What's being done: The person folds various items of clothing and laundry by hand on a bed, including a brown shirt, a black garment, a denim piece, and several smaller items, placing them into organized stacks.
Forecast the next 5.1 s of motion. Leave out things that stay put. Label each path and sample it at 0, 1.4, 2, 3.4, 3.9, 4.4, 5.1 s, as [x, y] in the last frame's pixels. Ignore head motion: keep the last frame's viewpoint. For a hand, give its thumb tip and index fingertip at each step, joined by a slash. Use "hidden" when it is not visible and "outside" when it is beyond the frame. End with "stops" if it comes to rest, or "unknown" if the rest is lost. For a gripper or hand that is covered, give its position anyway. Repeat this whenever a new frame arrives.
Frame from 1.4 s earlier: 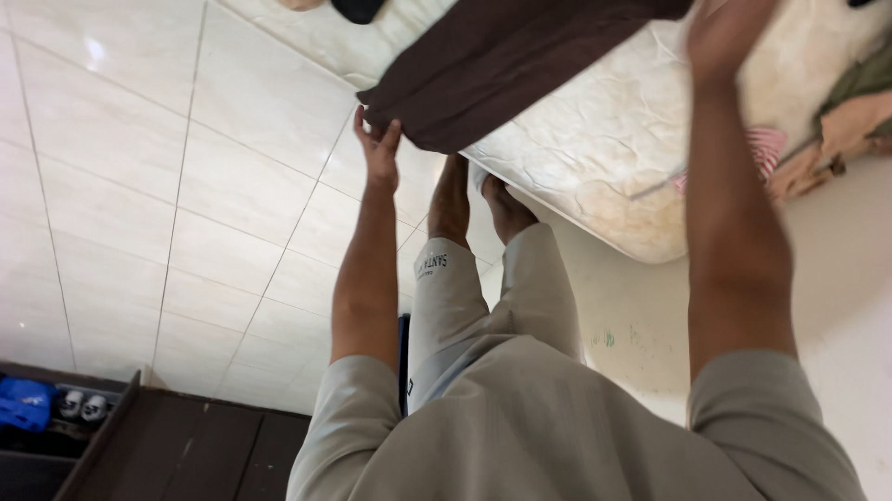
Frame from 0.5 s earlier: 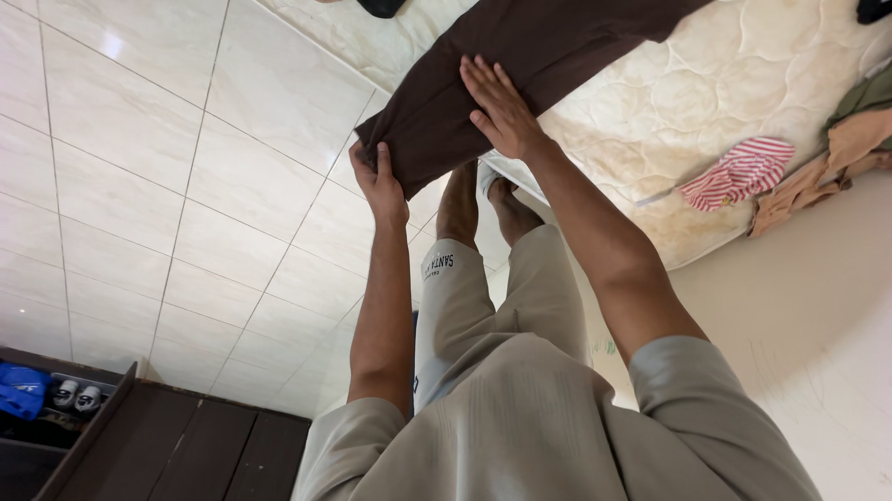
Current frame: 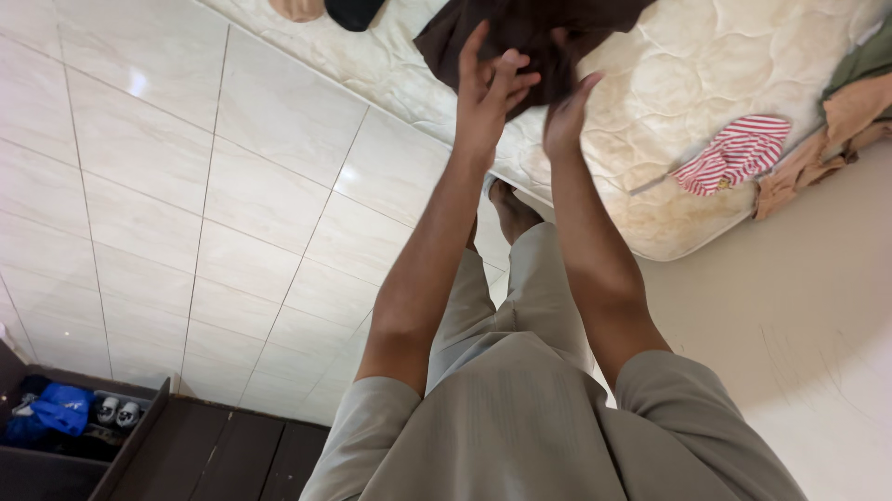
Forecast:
brown shirt: [530, 39] [564, 75] [546, 60] [579, 127] [436, 367] [29, 480] hidden
left hand: [492, 69]/[473, 48] [553, 99]/[528, 49] [504, 37]/[488, 8] [536, 119]/[523, 75] [338, 408]/[323, 330] outside unknown
right hand: [599, 82]/[561, 40] [572, 100]/[575, 94] [623, 45]/[614, 65] [627, 150]/[632, 114] [513, 394]/[496, 311] outside/[37, 352] unknown

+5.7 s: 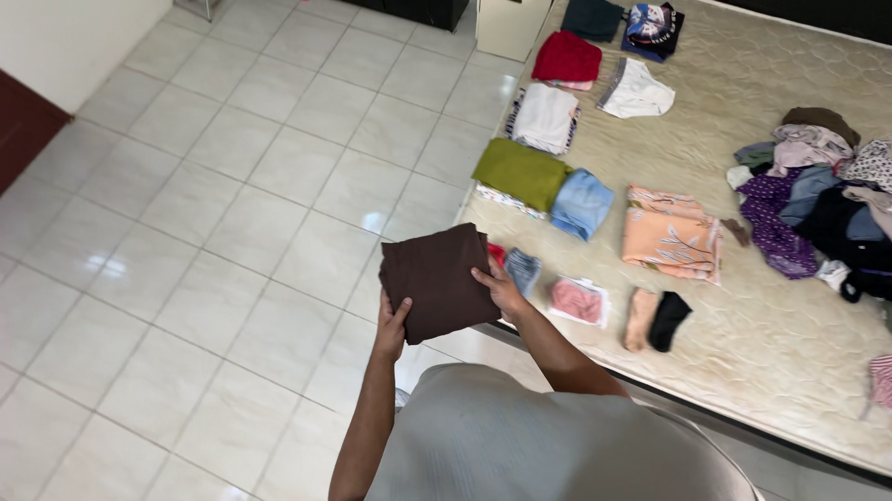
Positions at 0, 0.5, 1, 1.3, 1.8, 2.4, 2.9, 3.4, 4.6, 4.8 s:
brown shirt: [439, 283] [424, 188] [415, 75] [442, 14] outside outside [686, 30] outside stops
left hand: [409, 299]/[392, 276] [391, 185]/[392, 168] [387, 59]/[397, 49] outside outside outside [682, 11]/[700, 7] [654, 19]/[665, 13] [485, 81]/[493, 97] [468, 92]/[477, 109]
right hand: [472, 270]/[471, 251] [450, 189]/[460, 176] [440, 81]/[453, 73] [464, 35]/[481, 30] outside outside [683, 47]/[695, 55] [676, 92]/[675, 104] [465, 102]/[473, 114] [440, 115]/[449, 128]

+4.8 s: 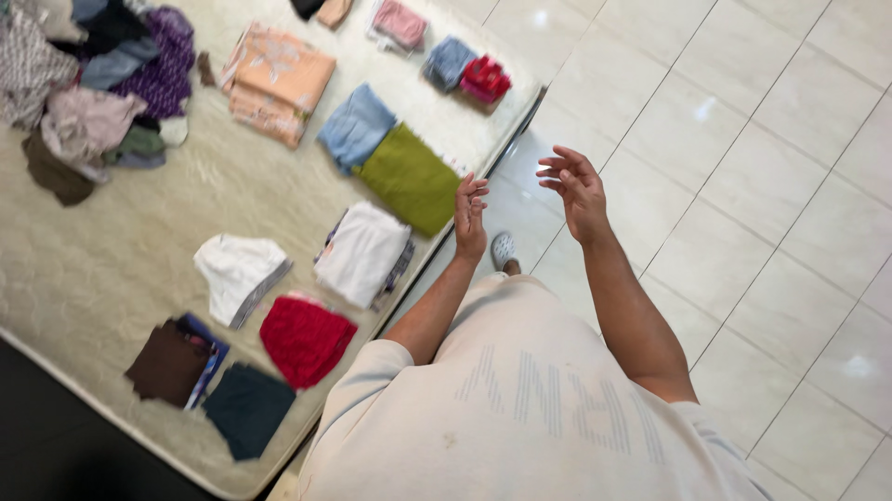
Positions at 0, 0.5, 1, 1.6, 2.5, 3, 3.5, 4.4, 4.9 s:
black and blue denim garment: [114, 35] [114, 35] [114, 35] [114, 35] [114, 35] [114, 35] [114, 35] outside outside
left hand: [478, 200]/[474, 177] [502, 177]/[484, 152] [587, 72]/[558, 46] outside outside outside outside outside outside
right hand: [562, 173]/[556, 152] [655, 149]/[663, 128] [742, 17]/outside outside outside outside outside unknown

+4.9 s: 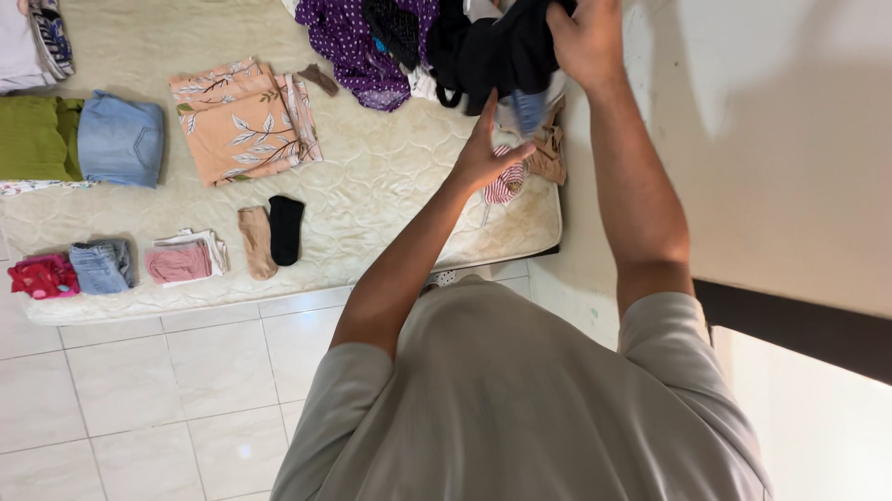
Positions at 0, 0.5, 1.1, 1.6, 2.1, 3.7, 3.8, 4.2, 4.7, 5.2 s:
black and blue denim garment: [513, 53] [515, 93] [504, 131] [528, 137] [467, 94] [489, 156] [489, 169] [481, 190] [483, 196] [490, 207]
left hand: [537, 146]/[494, 82] [434, 86]/[442, 67] [481, 97]/[486, 82] [528, 193]/[532, 191] [359, 96]/[387, 64] [492, 134]/[485, 122] [473, 123]/[480, 115] [484, 169]/[472, 130] [486, 183]/[486, 177] [470, 207]/[460, 173]
right hand: [559, 7]/outside [604, 55]/[612, 38] [524, 114]/[527, 114] unknown

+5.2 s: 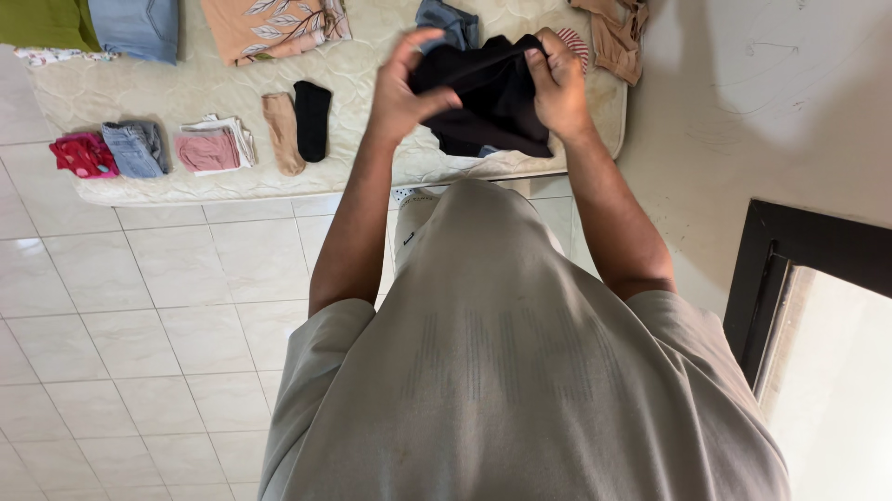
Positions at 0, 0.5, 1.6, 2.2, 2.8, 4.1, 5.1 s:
black and blue denim garment: [481, 95] [499, 91] [487, 102] [481, 81] [475, 97] [402, 92] [475, 143]
left hand: [451, 92]/[437, 44] [435, 92]/[431, 67] [414, 128]/[409, 89] [442, 120]/[450, 100] [449, 127]/[435, 97] [381, 74]/[403, 73] [469, 104]/[468, 110]
right hand: [528, 46]/[527, 60] [580, 74]/[571, 52] [562, 98]/[586, 54] [494, 122]/[489, 115] [503, 138]/[516, 125] [457, 122]/[449, 106] [529, 83]/[528, 62]

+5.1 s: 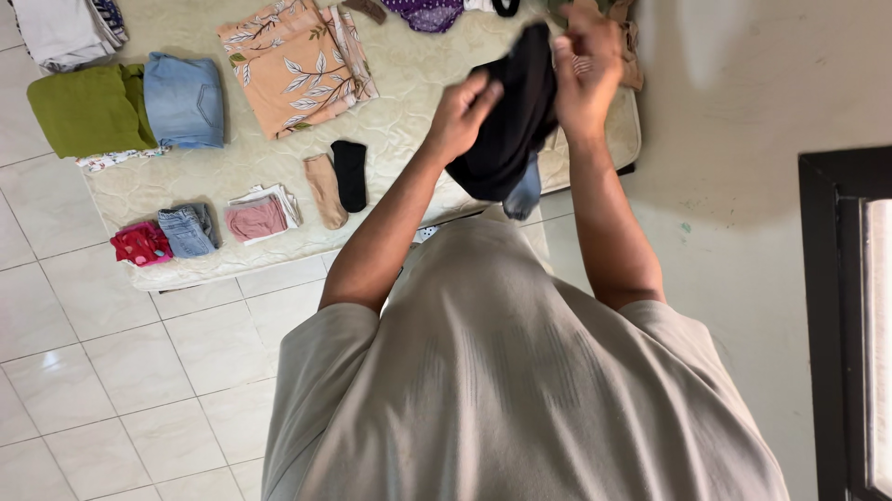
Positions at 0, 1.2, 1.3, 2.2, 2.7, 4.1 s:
black and blue denim garment: [507, 122] [535, 90] [528, 80] [524, 104] [543, 86] [521, 106]
left hand: [499, 93]/[497, 102] [447, 66]/[452, 73] [460, 58]/[459, 71] [410, 110]/[376, 80] [499, 72]/[509, 78] [395, 52]/[393, 44]
right hand: [557, 50]/[555, 33] [639, 60]/[649, 16] [635, 58]/[653, 39] [615, 61]/[624, 22] [574, 83]/[591, 29] [734, 18]/outside

